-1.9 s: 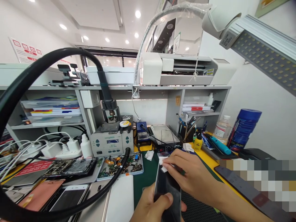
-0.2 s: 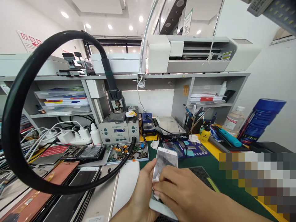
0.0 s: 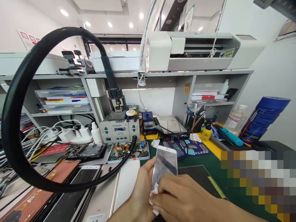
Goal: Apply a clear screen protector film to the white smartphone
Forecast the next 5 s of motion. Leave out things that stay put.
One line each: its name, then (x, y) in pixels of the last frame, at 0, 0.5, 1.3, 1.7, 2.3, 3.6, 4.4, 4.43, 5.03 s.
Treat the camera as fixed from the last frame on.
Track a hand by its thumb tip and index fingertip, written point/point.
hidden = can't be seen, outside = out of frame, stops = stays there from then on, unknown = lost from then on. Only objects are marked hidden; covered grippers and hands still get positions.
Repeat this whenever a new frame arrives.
white smartphone: (165, 176) (159, 170) (161, 169) (166, 172) (172, 176) (174, 177) (175, 179) (175, 180) (172, 182)
white cleaning wipe: (154, 197) (158, 194) (165, 181) (172, 166) (202, 157) (218, 169) stops
clear screen protector film: (165, 173) (159, 169) (159, 169) (163, 173) (167, 177) (169, 178) (174, 175) (174, 175) (184, 174)
left hand: (158, 156)/(165, 168) (152, 153)/(168, 161) (153, 151)/(167, 158) (155, 155)/(179, 173) (161, 158)/(187, 187) (170, 166)/(181, 180) (163, 161)/(172, 165) (163, 161)/(169, 162) (168, 170)/(161, 168)
right hand: (160, 200)/(160, 206) (162, 199)/(162, 205) (170, 185)/(164, 189) (173, 164)/(168, 167) (194, 148)/(198, 156) (173, 159)/(175, 157) (175, 155)/(178, 159) (176, 155)/(178, 158) (180, 150)/(182, 153)

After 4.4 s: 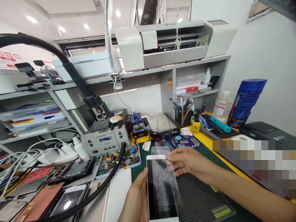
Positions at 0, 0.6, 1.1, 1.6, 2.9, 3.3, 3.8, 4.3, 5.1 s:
white smartphone: (160, 188) (158, 192) stops
clear screen protector film: (165, 179) (174, 176) (173, 184) (169, 188) (153, 172) (152, 171) (151, 171) (152, 182) (160, 110)
left hand: (152, 167)/(160, 165) (157, 175)/(153, 173) (147, 184)/(146, 173) (158, 169)/(159, 177) (139, 160)/(143, 152) (134, 158)/(143, 151) (132, 159)/(142, 153) (145, 164)/(142, 154) (156, 101)/(154, 101)
right hand: (165, 156)/(168, 159) (168, 151)/(171, 153) (165, 158)/(169, 160) (162, 160)/(163, 158) (165, 183)/(157, 176) (166, 183)/(157, 176) (164, 183)/(157, 173) (178, 143)/(169, 145) (206, 119)/(201, 115)

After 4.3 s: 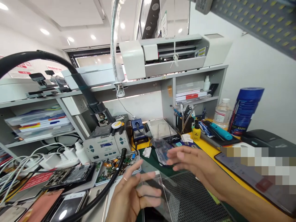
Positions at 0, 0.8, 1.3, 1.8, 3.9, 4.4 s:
white smartphone: (154, 205) (154, 205) (154, 205) (154, 205) hidden (155, 213)
clear screen protector film: (152, 191) (160, 117) (161, 124) (162, 130) stops
left hand: (144, 171)/(142, 161) (156, 108)/(155, 107) unknown
right hand: (177, 150)/(169, 153) (206, 127)/(201, 122) (203, 129)/(199, 124) (201, 131)/(197, 124) unknown

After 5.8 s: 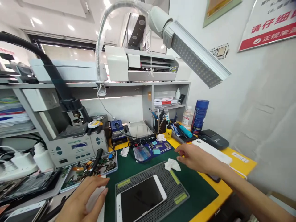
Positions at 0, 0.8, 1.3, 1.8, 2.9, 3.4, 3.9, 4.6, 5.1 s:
white cleaning wipe: (173, 165) (134, 169) (126, 178) (130, 181) (132, 174) (118, 183) (121, 183) (126, 176) (127, 175)
left hand: (104, 192)/(108, 181) (125, 159)/(130, 168) (124, 167)/(121, 179) unknown
right hand: (177, 159)/(174, 156) (135, 167)/(132, 178) (130, 177)/(127, 176) (131, 196)/(134, 185) (126, 171)/(127, 176) (123, 201)/(118, 198) (125, 211)/(122, 207) (127, 168)/(134, 170) (134, 165)/(134, 172)

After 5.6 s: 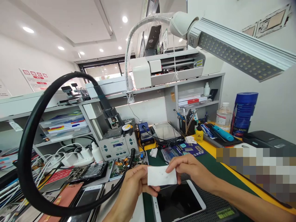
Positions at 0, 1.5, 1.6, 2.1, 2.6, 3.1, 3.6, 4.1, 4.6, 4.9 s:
white cleaning wipe: (161, 176) (172, 179) (172, 179) (169, 182) (167, 177) (196, 205) (193, 202) (186, 189) (187, 188) (183, 182)
left hand: (150, 166)/(157, 170) (176, 176)/(167, 181) (174, 177)/(166, 181) (172, 178)/(163, 189) (164, 176)/(161, 182) (159, 181)/(159, 188) (163, 186)/(163, 195) (156, 180)/(158, 187) (156, 181)/(158, 188) (151, 178)/(153, 185)
right hand: (175, 169)/(167, 175) (172, 176)/(168, 176) (172, 176)/(170, 176) (164, 173)/(169, 184) (166, 168)/(171, 177) (209, 219)/(198, 214) (207, 216)/(190, 207) (194, 214)/(180, 188) (195, 221)/(183, 187) (186, 212)/(180, 180)

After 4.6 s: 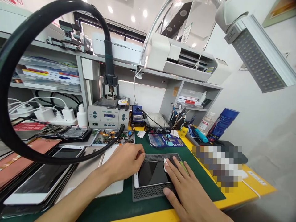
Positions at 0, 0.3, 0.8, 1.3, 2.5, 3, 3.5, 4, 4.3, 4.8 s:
white cleaning wipe: (166, 165) (164, 160) (136, 162) (133, 183) (167, 163) (146, 165) (135, 177) (170, 176) (169, 170) (158, 161)
left hand: (143, 153)/(142, 160) (139, 150)/(138, 157) (135, 146)/(134, 152) (135, 145)/(134, 150) (136, 149)/(133, 155) (135, 147)/(133, 153) (135, 146)/(133, 151) (135, 147)/(134, 152) (137, 149)/(134, 154) (135, 147)/(132, 153)
right hand: (166, 188)/(162, 164) (161, 181)/(161, 159) (131, 197)/(134, 164) outside/(128, 180) (165, 185)/(164, 163) (137, 198)/(142, 165) outside/(128, 178) (168, 205)/(165, 175) (169, 195)/(166, 169) (153, 181)/(155, 160)

